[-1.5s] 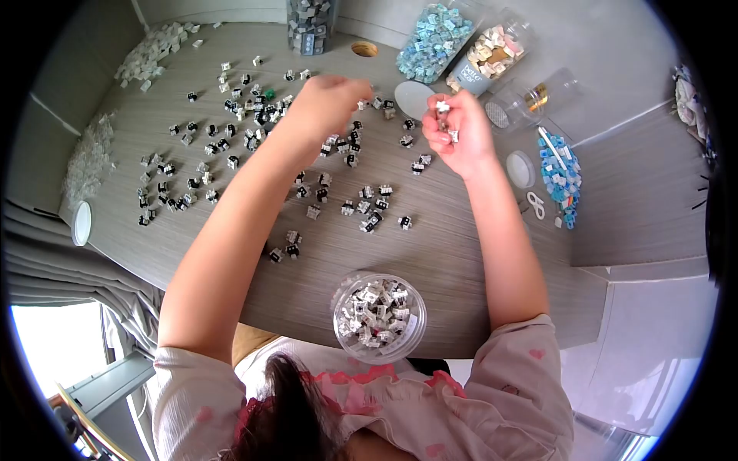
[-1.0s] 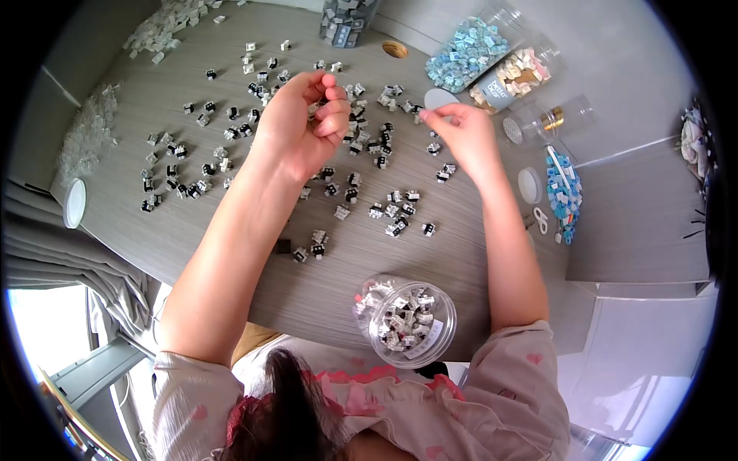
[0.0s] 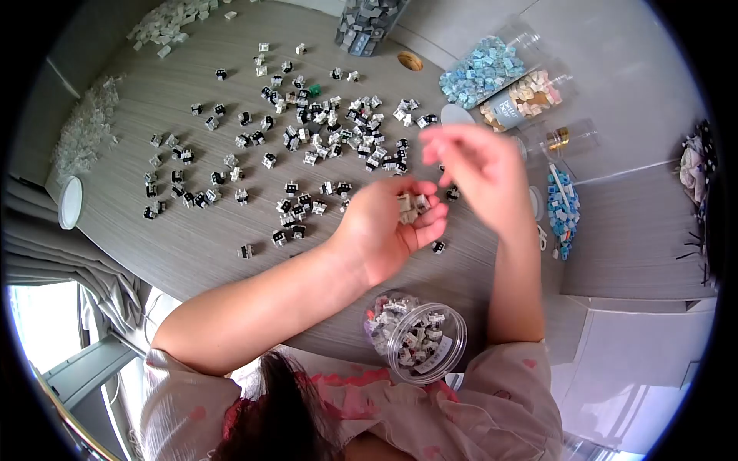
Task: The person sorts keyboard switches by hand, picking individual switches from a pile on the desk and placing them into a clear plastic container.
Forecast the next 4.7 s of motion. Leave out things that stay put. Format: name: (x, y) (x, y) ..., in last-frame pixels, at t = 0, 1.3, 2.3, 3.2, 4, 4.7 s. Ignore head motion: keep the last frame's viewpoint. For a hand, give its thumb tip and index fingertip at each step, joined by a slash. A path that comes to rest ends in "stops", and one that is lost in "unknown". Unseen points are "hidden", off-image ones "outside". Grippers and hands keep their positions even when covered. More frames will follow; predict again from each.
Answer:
second handful of white switches: hidden hidden hidden (390, 109) (318, 130) (296, 113)
left hand: (409, 177)/(429, 182) (421, 181)/(438, 200) (501, 359)/(479, 347) (346, 115)/(368, 116) (298, 108)/(312, 97) (276, 94)/(293, 86)
right hand: (437, 147)/(424, 134) (437, 130)/(437, 113) (447, 103)/(442, 95) (392, 124)/(399, 103) (358, 104)/(354, 88) (358, 75)/(355, 66)

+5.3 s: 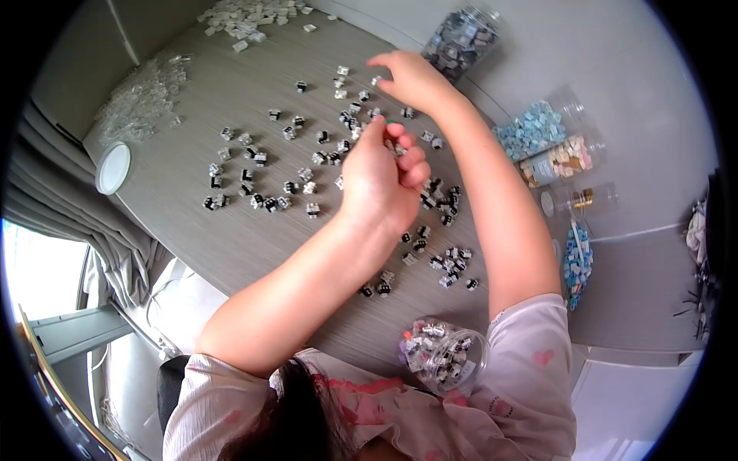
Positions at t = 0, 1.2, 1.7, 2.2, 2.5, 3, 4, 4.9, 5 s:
second handful of white switches: (394, 150) (415, 173) (399, 159) (419, 170) (429, 181) (454, 210) (438, 200) (442, 216) (444, 219)
left hand: (381, 120)/(391, 131) (403, 140)/(415, 151) (370, 135)/(394, 128) (401, 150)/(418, 154) (414, 158)/(431, 153) (453, 187)/(468, 191) (423, 171)/(443, 175) (432, 189)/(449, 190) (432, 191)/(451, 194)
right hand: (381, 79)/(371, 66) (364, 71)/(360, 54) (369, 93)/(366, 80) (346, 98)/(338, 81) (337, 100)/(329, 89) (461, 132)/(455, 116) (398, 135)/(393, 119) (364, 138)/(376, 123) (365, 139)/(373, 129)

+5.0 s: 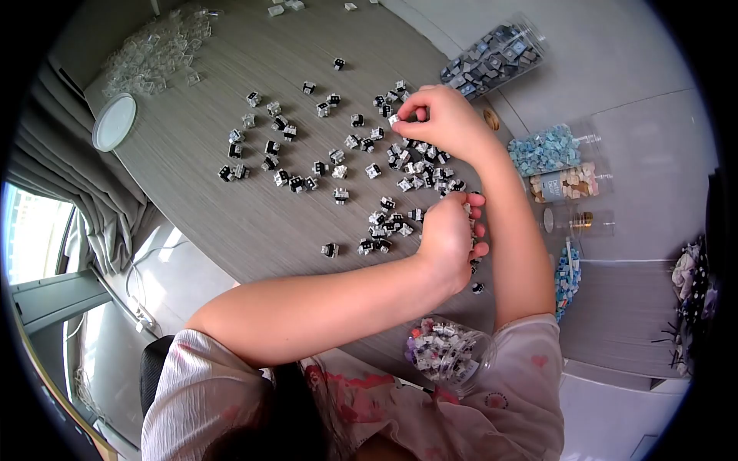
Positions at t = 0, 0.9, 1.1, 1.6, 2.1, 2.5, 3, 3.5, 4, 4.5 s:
pale keyboard switch: hidden hidden hidden hidden hidden (422, 151) (505, 291) hidden hidden hidden
white and black keyboard switch: hidden hidden hidden hidden hidden (420, 169) (569, 292) hidden hidden hidden
white keyboard switch: hidden hidden hidden hidden hidden hidden hidden hidden (427, 172) (532, 317)
left hand: (463, 195)/(481, 200) (501, 389)/(497, 383) (487, 389)/(485, 385) (400, 169)/(412, 157) (401, 169)/(403, 147) (413, 156)/(417, 140) (492, 309)/(496, 286) (458, 387)/(494, 351) (440, 389)/(471, 330) (434, 381)/(461, 323)
right hand: (400, 131)/(408, 122) (546, 257)/(534, 250) (535, 257)/(523, 250) (418, 175)/(426, 161) (443, 163)/(440, 153) (420, 178)/(429, 166) (567, 303)/(570, 288) (510, 338)/(509, 329) (430, 182)/(437, 174) (540, 331)/(533, 308)

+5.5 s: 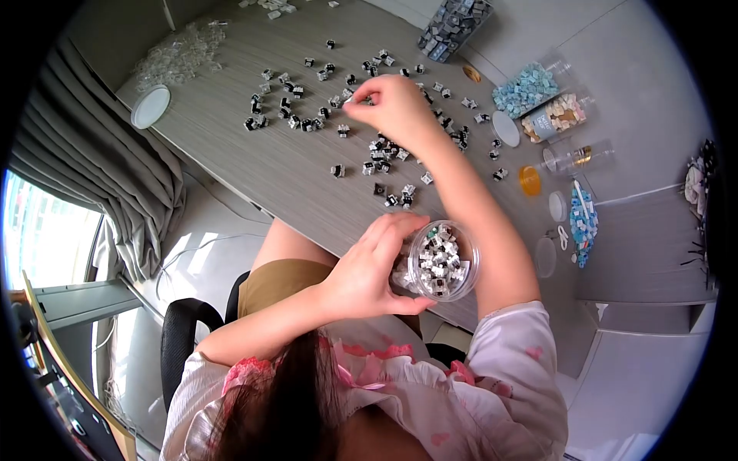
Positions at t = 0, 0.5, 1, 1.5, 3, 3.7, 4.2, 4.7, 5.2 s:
white keyboard switch with dark stem: hidden hidden hidden hidden hidden (417, 95) (454, 100) hidden hidden
left hand: (425, 298)/(425, 221) (425, 299)/(426, 221) (379, 204)/(378, 166) (379, 199)/(373, 149) (380, 212)/(360, 225) stops
right hand: (348, 112)/(359, 105) (488, 206)/(479, 194) (438, 178)/(421, 160) (462, 157)/(449, 139) (475, 118)/(470, 113) (420, 102)/(422, 91) (444, 86)/(434, 84) (421, 94)/(418, 87) (388, 101)/(399, 89)

